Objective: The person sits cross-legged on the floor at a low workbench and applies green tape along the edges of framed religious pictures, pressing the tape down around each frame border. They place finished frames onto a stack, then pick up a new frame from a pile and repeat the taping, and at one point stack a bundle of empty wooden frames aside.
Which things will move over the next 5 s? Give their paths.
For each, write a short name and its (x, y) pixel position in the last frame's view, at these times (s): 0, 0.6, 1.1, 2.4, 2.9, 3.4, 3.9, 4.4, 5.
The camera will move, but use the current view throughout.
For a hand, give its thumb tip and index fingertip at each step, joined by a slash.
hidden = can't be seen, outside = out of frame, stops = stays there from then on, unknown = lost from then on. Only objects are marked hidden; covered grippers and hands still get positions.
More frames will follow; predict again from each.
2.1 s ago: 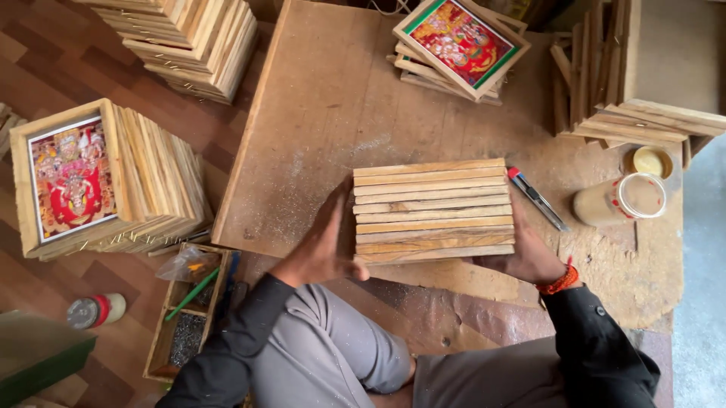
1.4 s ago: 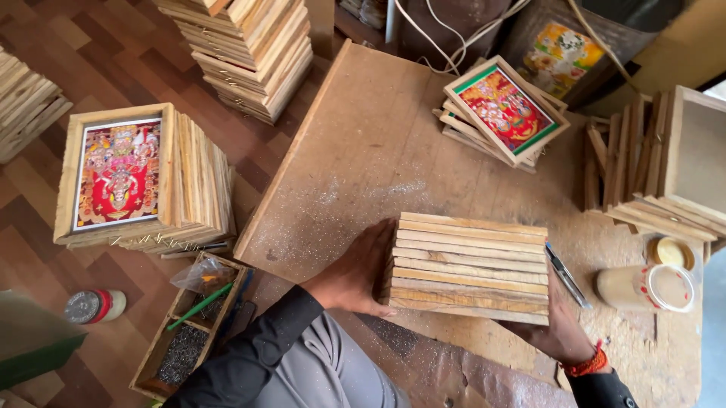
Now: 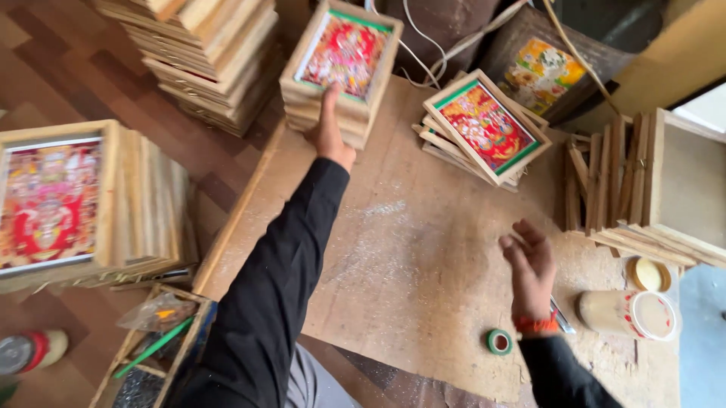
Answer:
small stack of framed pictures: (483, 129) (486, 129) (467, 171) (493, 266) (490, 267) (494, 270) (482, 267) (481, 263) (459, 271)
left hand: (335, 89)/(316, 89) (441, 93)/(417, 97) (408, 168)/(404, 170) (439, 276)/(433, 198) (416, 276)/(427, 211) (418, 277)/(426, 214) (406, 281)/(412, 215) (405, 268)/(403, 220) (374, 295)/(374, 263)
right hand: (505, 242)/(517, 223) (514, 165)/(532, 167) (504, 216)/(517, 197) (499, 297)/(525, 256) (502, 309)/(546, 249) (525, 319)/(560, 241) (495, 317)/(540, 247) (499, 302)/(506, 271) (514, 283)/(511, 254)

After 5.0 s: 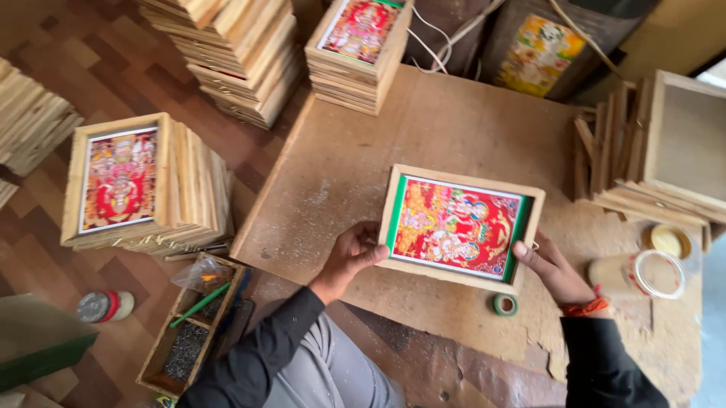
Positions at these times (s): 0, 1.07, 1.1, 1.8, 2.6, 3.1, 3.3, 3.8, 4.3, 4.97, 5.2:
small stack of framed pictures: (458, 229) (348, 6) (351, 9) (357, 12) stops
single framed religious picture: (118, 179) (118, 179) (118, 179) (118, 179) (428, 250) (424, 294) (426, 297) (421, 297) (422, 290) stops
green tape roll: (505, 304) (505, 304) (505, 304) (505, 304) (514, 306) (561, 303) (529, 309) (485, 334) (492, 346) hidden hidden
left hand: (382, 252)/(385, 230) (349, 226)/(347, 218) (349, 226)/(346, 217) (197, 203)/(161, 183) (388, 222)/(375, 233) (404, 340)/(406, 320) (430, 344)/(425, 323) (473, 335)/(469, 323) (458, 249)/(452, 248) stops
right hand: (518, 246)/(518, 222) (422, 7)/(424, 20) (423, 12)/(427, 26) (545, 271)/(562, 251) (507, 300)/(509, 286) (559, 295)/(552, 281) (531, 309)/(530, 299) (485, 330)/(492, 324) (485, 340)/(485, 328) (483, 342)/(476, 310) (484, 341)/(475, 311)

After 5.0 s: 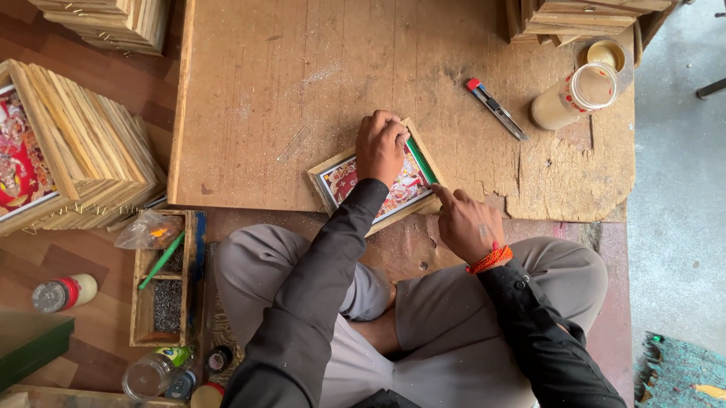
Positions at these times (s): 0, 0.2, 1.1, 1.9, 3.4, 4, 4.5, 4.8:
single framed religious picture: (374, 179) (375, 179) (373, 176) (374, 183) (372, 177) (351, 169) (397, 164) (403, 165)
green tape roll: hidden hidden hidden (448, 200) (444, 212) (466, 187) (448, 196) (461, 190)
left hand: (404, 133)/(399, 135) (405, 133)/(400, 135) (398, 181)/(417, 178) (395, 156)/(393, 131) (412, 187)/(418, 183) (317, 172)/(322, 160) (400, 206)/(406, 198) (428, 188)/(432, 184)
right hand: (446, 210)/(434, 183) (448, 208)/(434, 184) (444, 206)/(439, 172) (446, 205)/(438, 170) (448, 218)/(434, 168) (454, 179)/(487, 130) (434, 191)/(462, 140) (449, 190)/(471, 149)

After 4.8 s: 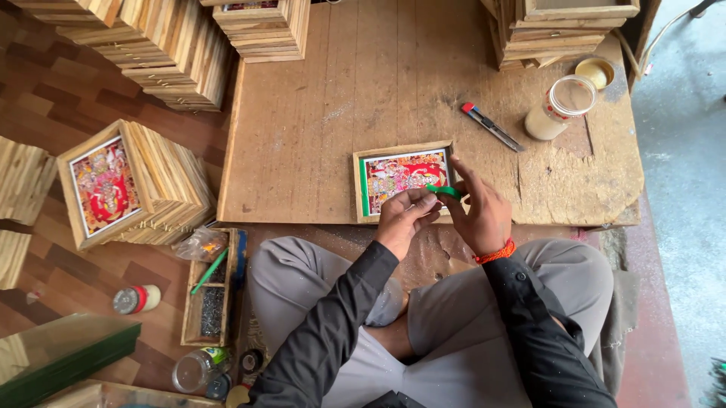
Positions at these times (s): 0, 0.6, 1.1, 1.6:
single framed religious picture: (405, 180) (406, 182) (406, 186) (393, 195)
green tape roll: (447, 192) (456, 236) (459, 229) hidden
left hand: (429, 198)/(433, 196) (439, 153)/(433, 152) (445, 154)/(441, 153) (420, 158)/(415, 153)
right hand: (442, 196)/(454, 157) (449, 232)/(456, 227) (457, 234)/(455, 201) (451, 223)/(446, 197)

